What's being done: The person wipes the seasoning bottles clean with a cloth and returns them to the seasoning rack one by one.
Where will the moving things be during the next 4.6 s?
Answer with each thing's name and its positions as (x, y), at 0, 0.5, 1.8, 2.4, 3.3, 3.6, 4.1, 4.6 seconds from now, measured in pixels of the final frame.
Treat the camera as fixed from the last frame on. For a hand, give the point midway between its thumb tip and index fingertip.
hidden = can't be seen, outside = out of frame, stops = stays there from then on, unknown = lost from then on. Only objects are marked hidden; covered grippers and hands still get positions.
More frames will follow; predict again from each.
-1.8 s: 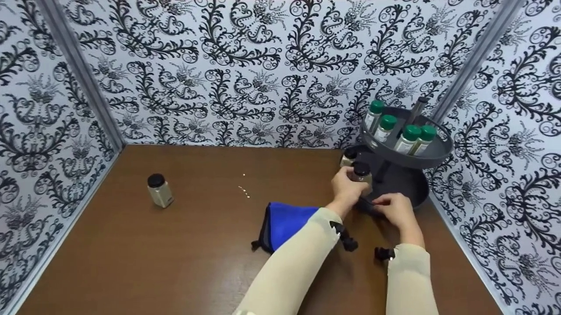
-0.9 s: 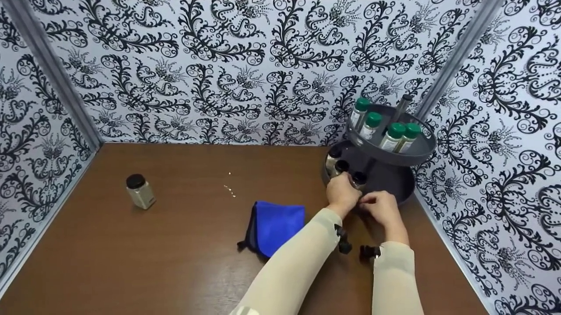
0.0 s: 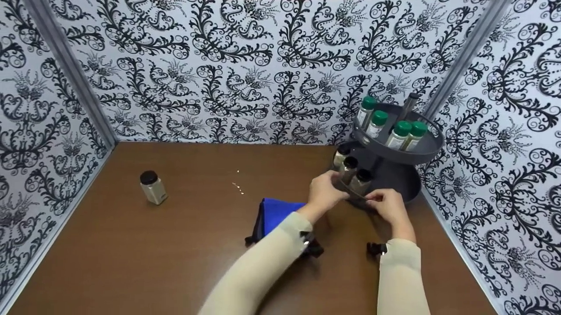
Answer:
black-capped seasoning bottle: (153, 187) (153, 187) (150, 180) (152, 184) (164, 183) (197, 172) (266, 173) (283, 194)
blue cloth with black trim: (277, 217) (277, 217) (277, 217) (282, 229) (284, 219) (292, 200) (295, 190) (294, 194)
left hand: (345, 187) (285, 191) (157, 172) (150, 180) (168, 185) (203, 179) (265, 180) (283, 199)
right hand: (369, 202) (374, 199) (311, 207) (302, 211) (305, 201) (314, 190) (314, 186) (304, 190)

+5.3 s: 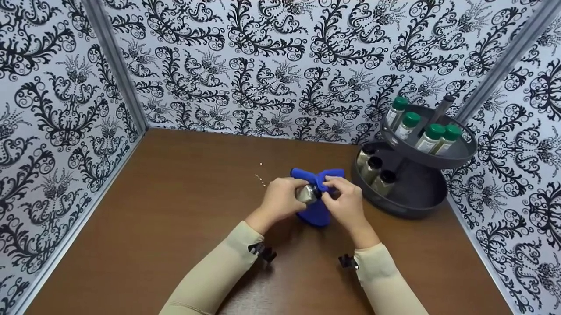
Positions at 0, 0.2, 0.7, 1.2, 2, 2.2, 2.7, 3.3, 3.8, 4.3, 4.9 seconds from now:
blue cloth with black trim: (319, 199) (321, 204) (314, 193) (318, 192) (321, 197) (318, 197) (321, 186) (315, 203) (312, 195) (317, 185) (312, 200)

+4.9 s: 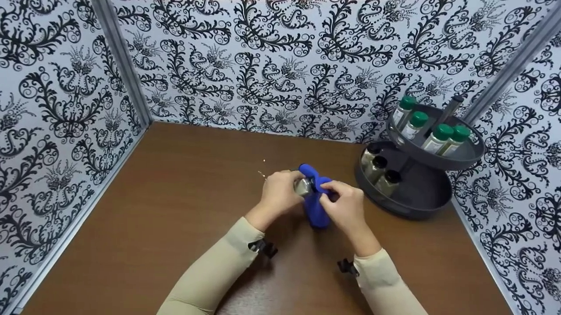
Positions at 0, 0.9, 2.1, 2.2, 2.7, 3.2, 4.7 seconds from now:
blue cloth with black trim: (316, 198) (321, 196) (320, 180) (318, 182) (313, 204) (316, 195) (324, 180)

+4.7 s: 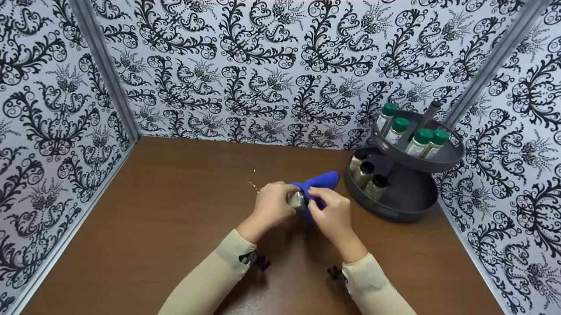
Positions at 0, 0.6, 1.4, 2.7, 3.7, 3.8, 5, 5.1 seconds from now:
black-capped seasoning bottle: (296, 199) (294, 193) (301, 190) (301, 188) (305, 194) stops
blue cloth with black trim: (313, 187) (305, 211) (309, 205) (306, 211) (320, 195) (319, 195) (320, 195) (316, 199)
left hand: (298, 203) (295, 198) (304, 194) (305, 192) (310, 198) stops
right hand: (313, 198) (313, 198) (322, 189) (316, 193) (327, 187) (326, 188) stops

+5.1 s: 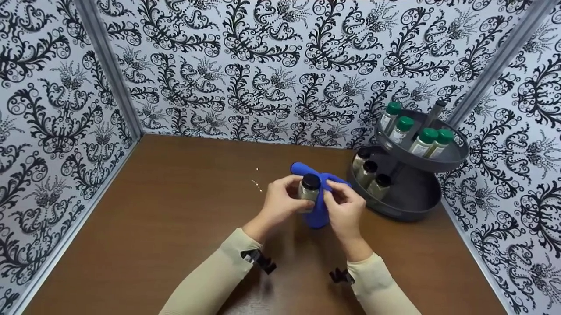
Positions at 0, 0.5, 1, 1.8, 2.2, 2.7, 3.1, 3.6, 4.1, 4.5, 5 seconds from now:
black-capped seasoning bottle: (308, 191) (299, 180) (312, 194) (297, 180) (289, 190) (286, 196) (286, 196) (287, 197) (290, 197) (292, 198) (304, 194)
blue cloth with black trim: (320, 198) (296, 217) (326, 197) (302, 213) (329, 198) (333, 194) (331, 195) (328, 198) (325, 200) stops
left hand: (314, 195) (304, 183) (315, 197) (301, 185) (289, 193) (287, 198) (290, 196) (290, 193) (290, 199) (295, 202) (308, 197)
right hand: (326, 190) (311, 199) (331, 187) (320, 194) (348, 181) (355, 178) (353, 179) (349, 181) (344, 182) (341, 184) (335, 185)

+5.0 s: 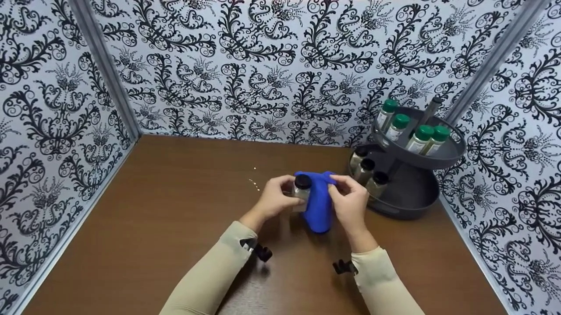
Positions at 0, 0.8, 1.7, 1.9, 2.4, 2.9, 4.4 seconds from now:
blue cloth with black trim: (318, 200) (299, 217) (319, 200) (314, 209) (299, 219) (323, 199) (323, 200)
left hand: (305, 196) (302, 186) (312, 196) (309, 191) (304, 183) (314, 195) (314, 196)
right hand: (331, 183) (310, 199) (325, 186) (320, 191) (310, 201) (329, 185) (331, 185)

